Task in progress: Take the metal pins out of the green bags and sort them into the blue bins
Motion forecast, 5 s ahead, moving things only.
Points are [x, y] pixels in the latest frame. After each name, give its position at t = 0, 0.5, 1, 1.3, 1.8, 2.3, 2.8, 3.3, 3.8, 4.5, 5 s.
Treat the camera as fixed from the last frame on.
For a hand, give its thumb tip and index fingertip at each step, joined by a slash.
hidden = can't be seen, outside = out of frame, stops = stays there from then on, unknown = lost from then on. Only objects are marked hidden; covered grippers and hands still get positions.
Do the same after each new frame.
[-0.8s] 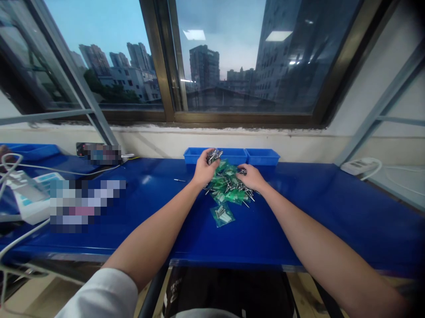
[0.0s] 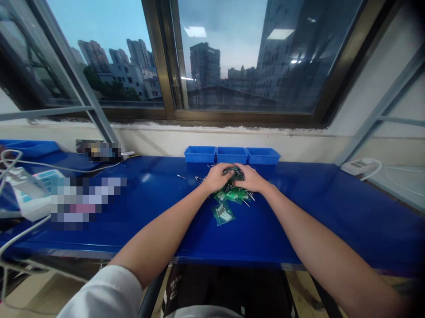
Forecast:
pile of metal pins and green bags: [232, 181] [231, 181] [231, 181] [233, 179] [231, 172] [236, 182] [231, 183] [227, 181] [232, 181] [235, 184] [231, 186]
left hand: [234, 174]/[235, 167] [221, 185]/[221, 165] unknown
right hand: [234, 184]/[232, 164] [245, 193]/[237, 166] [240, 193]/[233, 168] [239, 185]/[234, 169] [245, 170]/[243, 160] [246, 167]/[241, 161] [246, 171]/[238, 158] [250, 195]/[245, 178] [247, 174]/[245, 168] [252, 170]/[248, 166] [241, 164]/[240, 164]

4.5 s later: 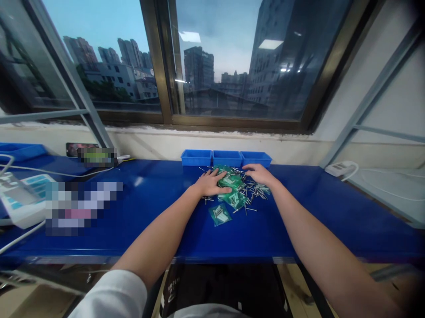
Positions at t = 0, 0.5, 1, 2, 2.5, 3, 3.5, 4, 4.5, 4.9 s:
small green bag of pins: hidden hidden hidden [226, 167] [226, 161] [206, 158] hidden hidden hidden hidden
left hand: [230, 192]/[226, 172] [224, 171]/[222, 165] [224, 203]/[223, 172] [220, 166]/[226, 163] [223, 162]/[220, 153] [200, 155]/[199, 155] [197, 159]/[196, 151] [227, 177]/[225, 172] [227, 176]/[225, 170] [230, 172]/[227, 163]
right hand: [246, 172]/[243, 169] [236, 167]/[235, 167] [231, 188]/[234, 172] [237, 167]/[233, 167] [230, 166]/[232, 163] [232, 171]/[231, 170] [233, 171]/[231, 170] [228, 182]/[229, 177] [230, 184]/[230, 170] [233, 169]/[237, 165]

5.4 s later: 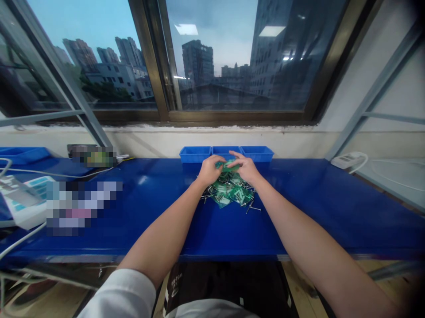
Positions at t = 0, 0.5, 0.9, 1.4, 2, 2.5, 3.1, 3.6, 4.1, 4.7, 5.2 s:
small green bag of pins: hidden hidden hidden hidden hidden hidden [225, 168] [223, 165] [226, 161] [226, 158] [206, 149]
left hand: [221, 166]/[227, 164] [225, 165]/[225, 162] [225, 162]/[220, 157] [218, 160]/[217, 159] [207, 158]/[201, 149] [224, 174]/[222, 171] [225, 175]/[224, 173] [225, 169]/[223, 161] [220, 164]/[222, 161] [224, 160]/[218, 151] [203, 150]/[201, 148]
right hand: [227, 169]/[228, 167] [229, 165]/[227, 161] [229, 162]/[236, 169] [231, 163]/[231, 164] [229, 169]/[228, 168] [227, 176]/[228, 173] [227, 174]/[228, 167] [230, 166]/[228, 167] [232, 163]/[230, 163] stops

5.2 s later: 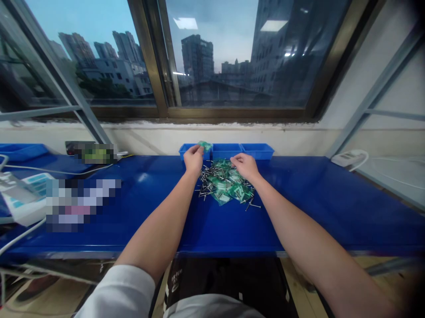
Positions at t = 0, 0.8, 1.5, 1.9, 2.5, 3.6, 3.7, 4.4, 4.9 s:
left hand: [202, 147]/[200, 145] [220, 167]/[222, 162] [224, 171]/[227, 168] [226, 175]/[227, 166] [227, 174]/[229, 160] [225, 162]/[222, 153] [225, 162]/[222, 154] [203, 152]/[193, 141] [201, 158]/[194, 146]
right hand: [231, 159]/[232, 162] [223, 178]/[224, 170] [228, 173]/[226, 165] [229, 173]/[227, 170] [230, 170]/[228, 169] [230, 161]/[230, 158] [230, 160]/[230, 157] [227, 169]/[225, 165] [223, 177]/[225, 175]

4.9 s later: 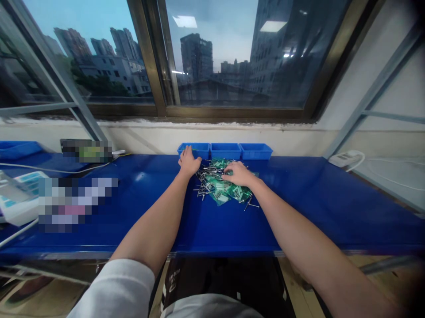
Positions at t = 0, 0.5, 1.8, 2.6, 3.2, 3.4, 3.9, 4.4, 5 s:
small green bag of pins: hidden [228, 166] [226, 164] [223, 164] [224, 162] [223, 162] [225, 155] [202, 141] [198, 149]
left hand: [200, 158]/[192, 146] [206, 160]/[197, 147] [193, 151]/[192, 151] [183, 139]/[184, 135] [199, 146]/[199, 145] [221, 166]/[220, 160] [221, 157]/[220, 151] [201, 146]/[200, 140] [202, 160]/[196, 148]
right hand: [222, 177]/[224, 175] [233, 167]/[229, 160] [232, 161]/[231, 160] [229, 162]/[228, 162] [229, 160]/[230, 159] [230, 161]/[231, 160] [229, 158]/[231, 157] [223, 164]/[223, 161] [224, 166]/[224, 165]

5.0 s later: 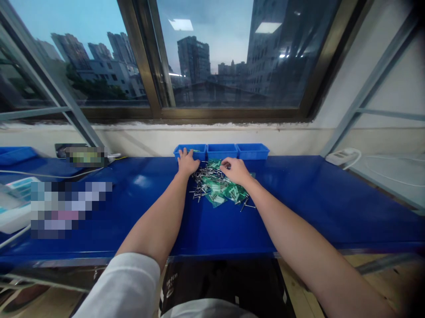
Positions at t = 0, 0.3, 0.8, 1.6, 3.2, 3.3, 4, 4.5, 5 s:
small green bag of pins: hidden hidden hidden [222, 165] [199, 149] [204, 150] [204, 164] [204, 164] [204, 160]
left hand: [199, 161]/[193, 150] [199, 159]/[192, 147] [214, 167]/[214, 161] [218, 168]/[220, 167] [204, 154]/[195, 146] [206, 156]/[195, 145] [206, 164]/[196, 165] [204, 168]/[199, 164] [201, 157]/[199, 155]
right hand: [221, 167]/[221, 166] [217, 174]/[220, 167] [218, 176]/[220, 174] [225, 173]/[224, 165] [223, 169]/[222, 166] [223, 170]/[222, 167] stops

